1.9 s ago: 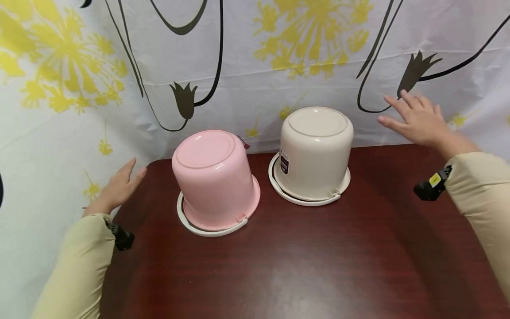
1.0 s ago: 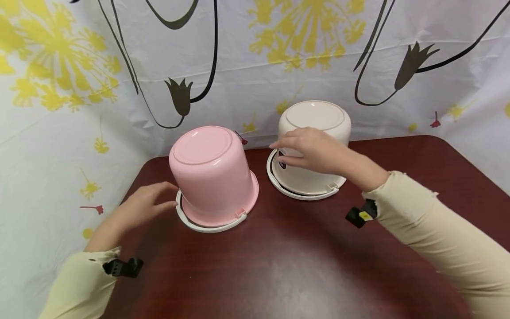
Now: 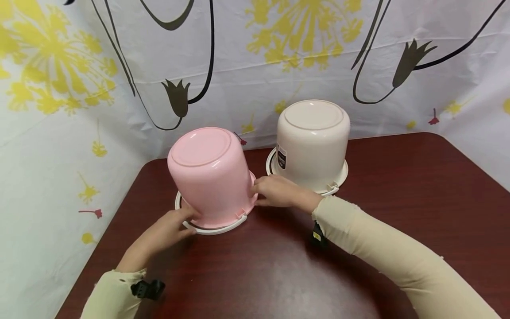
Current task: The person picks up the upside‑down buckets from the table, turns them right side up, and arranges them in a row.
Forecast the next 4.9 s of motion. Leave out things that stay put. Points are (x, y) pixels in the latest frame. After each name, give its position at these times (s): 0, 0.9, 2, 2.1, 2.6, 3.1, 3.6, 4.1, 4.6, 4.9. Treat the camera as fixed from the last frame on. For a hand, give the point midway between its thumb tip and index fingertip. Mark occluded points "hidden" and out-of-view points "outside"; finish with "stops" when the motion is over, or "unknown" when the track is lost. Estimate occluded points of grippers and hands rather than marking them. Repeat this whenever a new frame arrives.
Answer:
pink plastic bucket: (212, 180) (211, 179) (212, 173) (212, 171) (210, 167) (207, 159) (206, 153) (211, 161) (213, 168) (212, 169)
left hand: (203, 225) (208, 231) (206, 224) (205, 223) (199, 215) (195, 208) (192, 193) (187, 176) (177, 164) (169, 160)
right hand: (257, 202) (260, 205) (260, 199) (260, 198) (257, 192) (257, 177) (256, 153) (251, 132) (243, 124) (245, 123)

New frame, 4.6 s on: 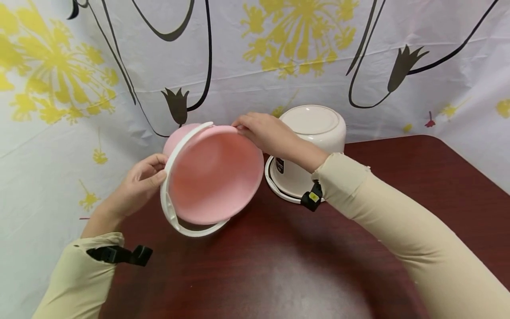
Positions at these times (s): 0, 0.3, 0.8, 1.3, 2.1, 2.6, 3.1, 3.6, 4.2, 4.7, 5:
pink plastic bucket: (211, 173) (210, 173) (202, 170) (197, 158) (201, 159) (204, 166) stops
left hand: (176, 170) (168, 165) (150, 162) (142, 156) (147, 147) (152, 154) (154, 157) (155, 159) (161, 173) (167, 179) (170, 181)
right hand: (240, 130) (242, 129) (252, 137) (257, 145) (251, 128) (249, 134) stops

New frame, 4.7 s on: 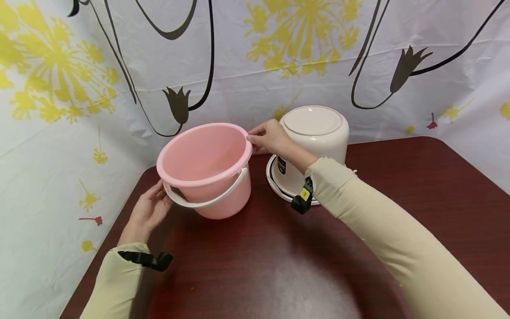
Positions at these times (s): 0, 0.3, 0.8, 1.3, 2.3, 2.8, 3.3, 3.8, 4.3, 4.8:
left hand: (168, 179) (171, 181) (174, 183) (180, 198) (265, 222) (302, 201) (306, 190) (300, 197) stops
right hand: (251, 137) (251, 137) (251, 136) (263, 143) (328, 173) (348, 174) (350, 178) stops

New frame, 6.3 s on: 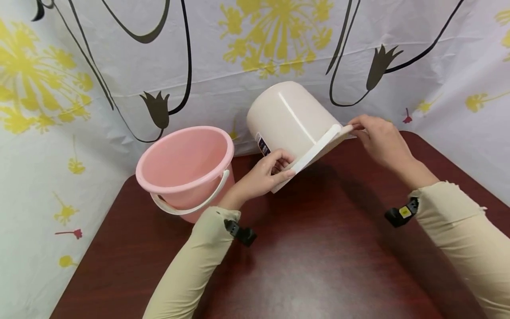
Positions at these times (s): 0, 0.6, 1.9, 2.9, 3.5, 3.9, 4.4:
cream plastic bucket: (297, 133) (301, 143) (300, 143) (302, 153) (303, 160) stops
left hand: (298, 169) (290, 162) (255, 142) (251, 140) (255, 145) (255, 146) (254, 154)
right hand: (356, 128) (353, 110) (358, 124) (352, 115) (348, 121) stops

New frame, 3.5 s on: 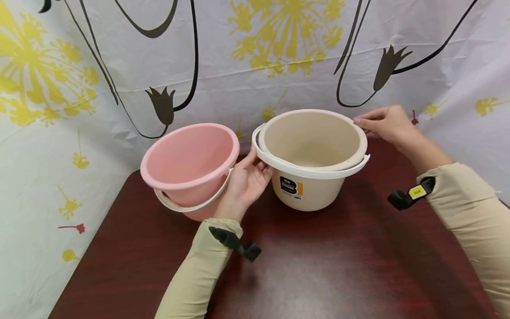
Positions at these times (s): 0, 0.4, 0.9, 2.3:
left hand: (263, 144) (262, 145) (262, 153) (267, 172)

